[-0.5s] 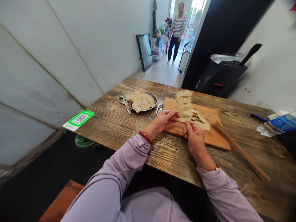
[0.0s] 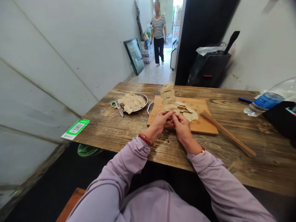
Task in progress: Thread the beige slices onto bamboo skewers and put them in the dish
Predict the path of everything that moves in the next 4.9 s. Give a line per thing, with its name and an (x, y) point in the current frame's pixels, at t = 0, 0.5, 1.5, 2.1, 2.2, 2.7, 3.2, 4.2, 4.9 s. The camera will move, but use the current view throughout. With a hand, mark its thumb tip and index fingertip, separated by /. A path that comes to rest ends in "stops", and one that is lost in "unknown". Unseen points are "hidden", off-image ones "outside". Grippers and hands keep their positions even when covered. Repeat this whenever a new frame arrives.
bamboo skewer loaded with beige slices: (169, 99) (136, 93) (131, 102) stops
bundle of bamboo skewers: (228, 133) (228, 133) (228, 133) (228, 133) (228, 133) (228, 133) (228, 133) (222, 127) (207, 121)
left hand: (177, 112)/(176, 115) (137, 105)/(135, 107) (127, 111)/(125, 115) (122, 114)/(121, 116) (121, 112)/(121, 114) (155, 113)/(155, 113) (174, 112)/(174, 113) (200, 113)/(198, 115) (179, 105)/(179, 106)
right hand: (172, 114)/(170, 116) (169, 116)/(167, 115) (168, 119)/(164, 117) (167, 119)/(165, 118) (168, 119)/(165, 118) (171, 115)/(167, 115) (208, 112)/(205, 109) (205, 118)/(202, 119) (206, 116)/(204, 118)

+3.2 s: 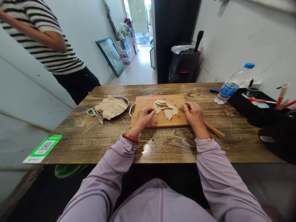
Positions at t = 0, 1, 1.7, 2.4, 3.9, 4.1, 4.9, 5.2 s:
bundle of bamboo skewers: (207, 125) (198, 119) (186, 115) (192, 113) (203, 118) stops
single bamboo skewer: hidden hidden (169, 108) (162, 92) (188, 106) (194, 105) (188, 111) (187, 111)
left hand: (155, 111)/(156, 113) (179, 109)/(178, 111) (158, 104)/(160, 106) (139, 107)/(139, 108) (175, 114)/(174, 111) (178, 112)/(180, 109) (194, 113)/(187, 115) (192, 113)/(185, 116)
right hand: (185, 107)/(183, 105) (184, 113)/(182, 114) (185, 111)/(184, 113) (186, 111)/(185, 110) (187, 104)/(184, 105) (191, 102)/(190, 103) (187, 103)/(187, 105) (187, 104)/(186, 105)

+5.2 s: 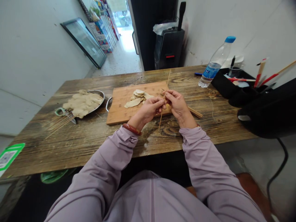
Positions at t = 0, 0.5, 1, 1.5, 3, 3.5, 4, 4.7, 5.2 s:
single bamboo skewer: (165, 101) (163, 99) (159, 98) (154, 98) (166, 108) (167, 112) (150, 116) (143, 125) (144, 125)
beige oval slice: hidden hidden hidden hidden (135, 91) (131, 94) (126, 105) (121, 104) (120, 104)
left hand: (168, 101)/(163, 106) (165, 108)/(160, 111) (161, 106)/(157, 110) (158, 106)/(155, 110) (142, 95)/(142, 97) (126, 93)/(126, 93) (124, 107)/(119, 105) (121, 105)/(118, 104) (120, 104)/(117, 104)
right hand: (163, 92)/(163, 94) (161, 93)/(161, 95) (156, 100)/(157, 104) (162, 95)/(162, 97) (158, 97)/(158, 99) (158, 99)/(158, 100) (142, 111)/(140, 109) (135, 120)/(130, 115) (136, 120)/(131, 115)

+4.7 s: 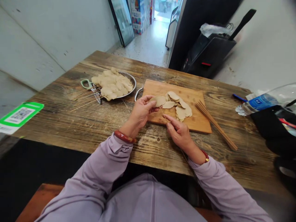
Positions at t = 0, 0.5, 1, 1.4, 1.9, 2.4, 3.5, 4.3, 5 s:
beige oval slice: (159, 101) (158, 101) (160, 100) (163, 104) (162, 104) (160, 104) (163, 106) (164, 106) (166, 105)
left hand: (159, 102)/(154, 99) (159, 101)/(154, 99) (161, 103)/(158, 101) (164, 106)/(162, 104) (161, 104)/(158, 103) (160, 103)/(157, 105) (162, 104)/(159, 105) (164, 104)/(160, 105) (159, 105)/(160, 109)

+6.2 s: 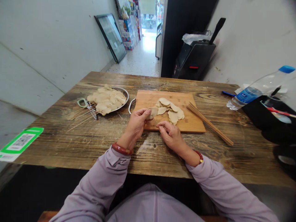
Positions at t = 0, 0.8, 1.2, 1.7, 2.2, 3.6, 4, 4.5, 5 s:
single bamboo skewer: (162, 128) (180, 125) (182, 123) (181, 123) (181, 121) (162, 128) stops
beige oval slice: (152, 112) (176, 105) (178, 104) (176, 104) (177, 104) (158, 121) stops
beige oval slice: (162, 110) (162, 110) (162, 110) (161, 111) (164, 112) (140, 107) (143, 107) (143, 106) (147, 106)
left hand: (153, 110)/(152, 112) (152, 106)/(151, 107) (155, 111)/(155, 111) (155, 111)/(153, 110) (155, 110)/(156, 109) (145, 106)/(143, 104) (147, 107)/(144, 105) (147, 107)/(144, 105) (148, 108)/(147, 107)
right hand: (160, 127)/(156, 128) (176, 113)/(174, 115) (178, 111)/(176, 113) (177, 112)/(174, 113) (177, 112)/(174, 113) (161, 129)/(159, 131) stops

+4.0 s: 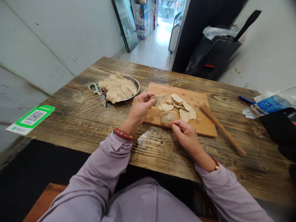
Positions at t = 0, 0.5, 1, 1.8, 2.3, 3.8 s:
beige oval slice: (160, 99) (160, 99) (164, 99) (161, 99) (159, 101) (165, 103)
left hand: (160, 100)/(157, 98) (160, 100)/(157, 98) (160, 102)/(160, 100) (161, 101)/(158, 100) (161, 100)/(157, 103) (160, 103)/(163, 105)

